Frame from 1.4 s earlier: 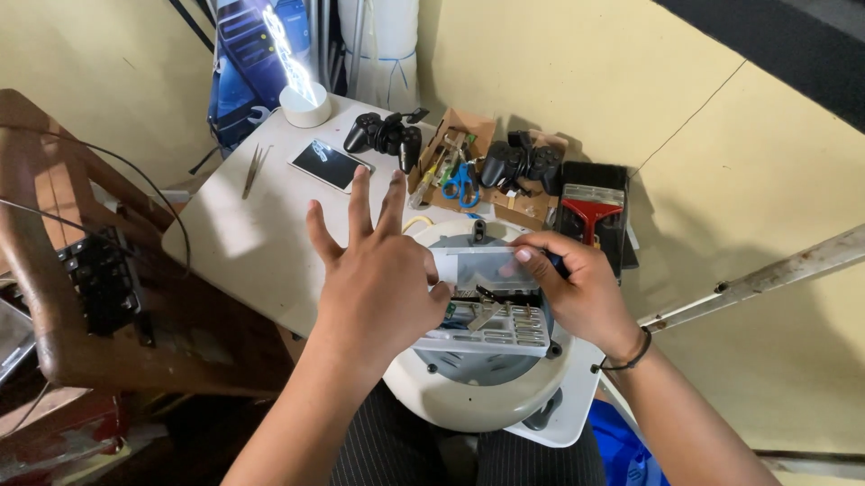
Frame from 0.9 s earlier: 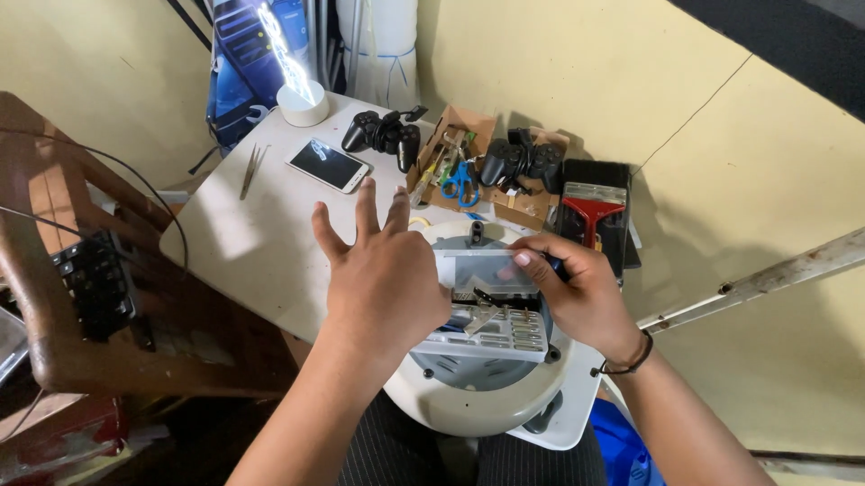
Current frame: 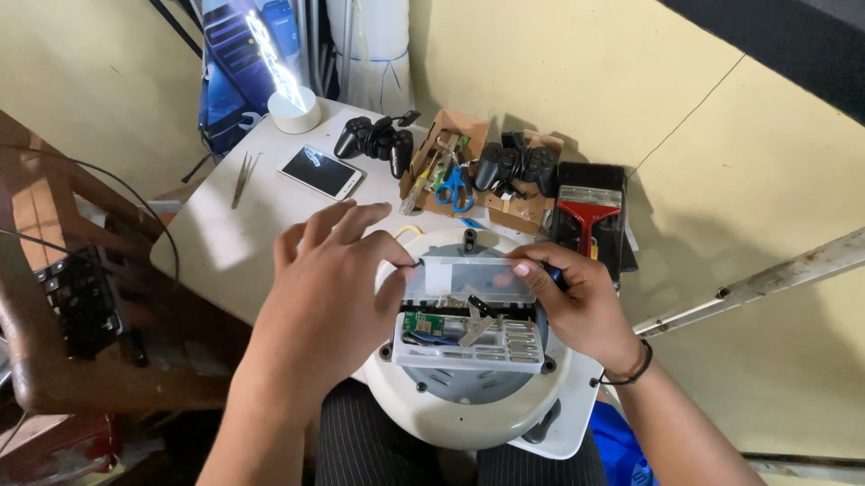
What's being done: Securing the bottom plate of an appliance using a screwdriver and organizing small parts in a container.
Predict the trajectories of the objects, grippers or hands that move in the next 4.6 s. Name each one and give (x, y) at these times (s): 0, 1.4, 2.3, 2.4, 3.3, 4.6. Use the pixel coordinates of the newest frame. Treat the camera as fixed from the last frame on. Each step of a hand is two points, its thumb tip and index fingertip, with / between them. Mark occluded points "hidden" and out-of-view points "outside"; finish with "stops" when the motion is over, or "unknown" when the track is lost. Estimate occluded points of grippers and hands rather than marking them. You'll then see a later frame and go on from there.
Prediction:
clear plastic parts box: (470, 320) (470, 311) (467, 330) (467, 331) (469, 319) (549, 184)
blue-handled screwdriver: (554, 274) (572, 287) (575, 355) (575, 357) (562, 332) (635, 210)
left hand: (394, 281)/(403, 275) (372, 286)/(376, 288) (408, 359)/(414, 356) (408, 361)/(414, 355) (411, 369)/(414, 364) (419, 366)/(422, 365)
right hand: (518, 266)/(506, 263) (534, 279)/(521, 263) (516, 389)/(507, 335) (510, 392)/(507, 340) (507, 359)/(512, 328) (580, 213)/(598, 194)

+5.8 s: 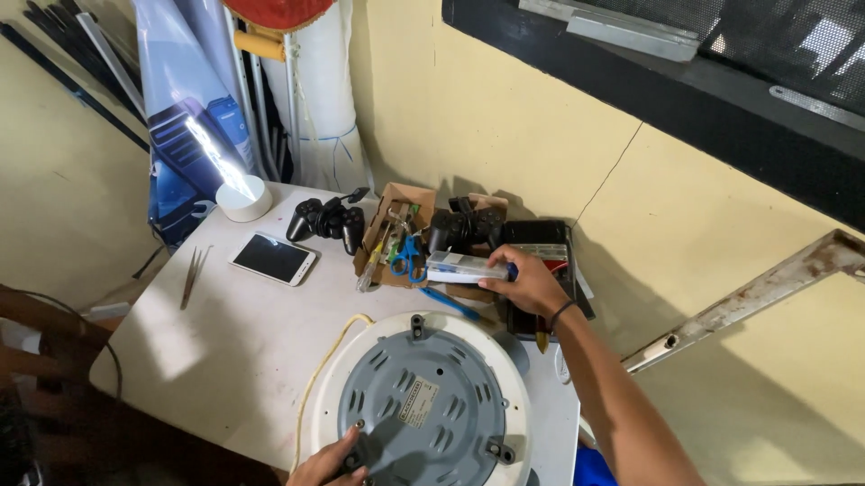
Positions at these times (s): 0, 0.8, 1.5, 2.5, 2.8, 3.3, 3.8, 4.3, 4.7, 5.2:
blue-handled screwdriver: (512, 271) (546, 311) outside (622, 447) (612, 436) (593, 430) (571, 376) (535, 402) (530, 399) (543, 407)
left hand: outside/(367, 448) (356, 478)/(361, 477) outside (437, 437)/(384, 379) (446, 437)/(393, 377) (469, 442)/(404, 369) (413, 444)/(330, 372) (402, 443)/(345, 384) (397, 448)/(338, 384) (360, 451)/(340, 414)
right hand: (480, 282)/(490, 269) (507, 309)/(507, 299) outside (586, 431)/(577, 414) (573, 425)/(565, 413) (554, 418)/(544, 409) (541, 365)/(531, 358) (502, 394)/(495, 376) (497, 393)/(491, 382) (516, 390)/(514, 372)

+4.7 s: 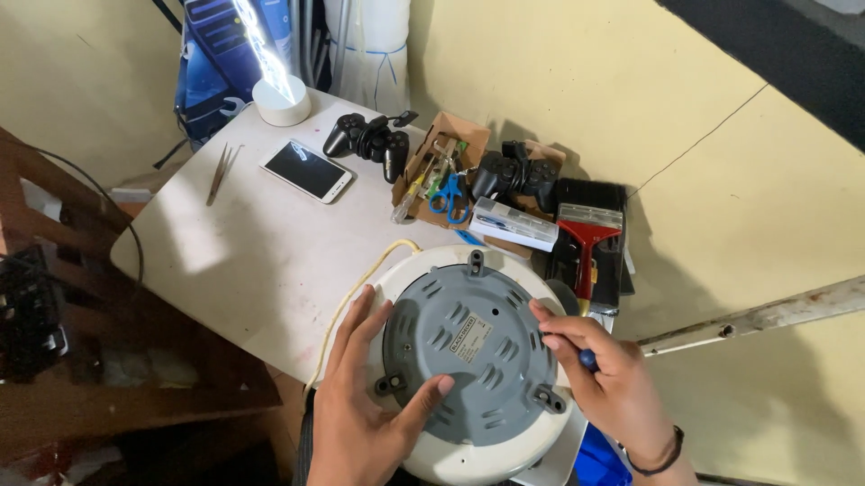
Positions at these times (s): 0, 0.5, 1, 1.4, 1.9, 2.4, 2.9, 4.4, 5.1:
blue-handled screwdriver: (585, 358) (600, 368) (599, 370) (594, 365) (584, 359) (591, 419) (609, 434) outside outside
round white appliance body: (462, 364) (465, 362) (466, 362) (465, 362) (463, 362) (457, 383) stops
gray vented bottom plate: (469, 352) (468, 355) (468, 355) (468, 353) (471, 353) (462, 380) stops
left hand: (448, 379)/(390, 303) (409, 374)/(389, 334) (408, 378)/(385, 383) (404, 372)/(347, 307) (410, 374)/(367, 329) (390, 373)/(371, 353) (410, 300)/(419, 280) (417, 300)/(421, 289) (419, 303)/(420, 290)
right hand: (550, 345)/(543, 333) (573, 345)/(572, 327) (569, 349)/(567, 332) (565, 347)/(562, 332) (553, 345)/(544, 328) (562, 393)/(553, 369) (590, 408)/(589, 392) (567, 452)/(567, 439) (557, 463)/(551, 456)

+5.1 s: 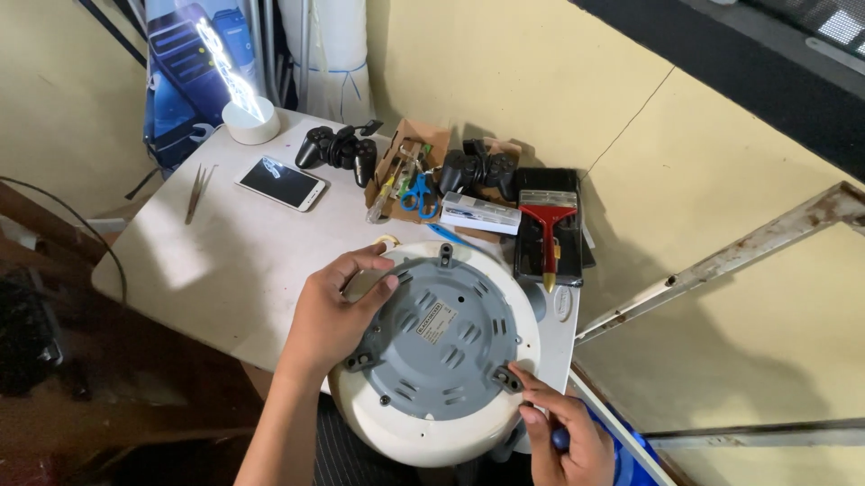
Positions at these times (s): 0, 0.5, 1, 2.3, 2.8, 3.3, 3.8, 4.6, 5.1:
blue-handled screwdriver: (557, 435) (595, 350) (506, 280) (504, 307) (569, 309) (580, 348) (580, 354) stops
small dark screw: hidden (544, 328) hidden hidden (520, 303) (530, 335) stops
right hand: (526, 402)/(522, 400) (548, 345)/(540, 328) (467, 287)/(457, 293) (474, 302)/(460, 295) (530, 306)/(514, 294) (539, 340)/(528, 327) (540, 344)/(527, 333) stops

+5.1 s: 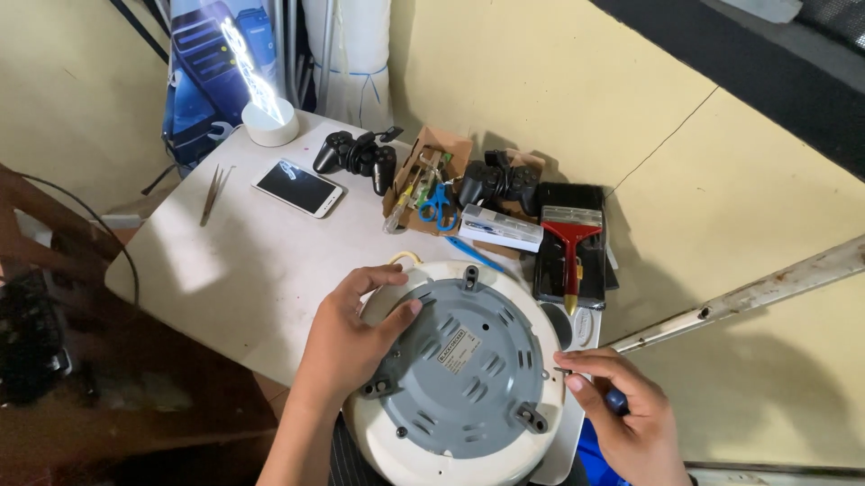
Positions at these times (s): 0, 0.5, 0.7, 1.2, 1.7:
blue-handled screwdriver: (611, 397) (549, 281) (518, 269) (504, 274) (512, 287)
right hand: (573, 378)/(559, 363) (512, 281)/(500, 272) (483, 268)/(469, 262) (484, 272)/(466, 268) (483, 284)/(467, 270)

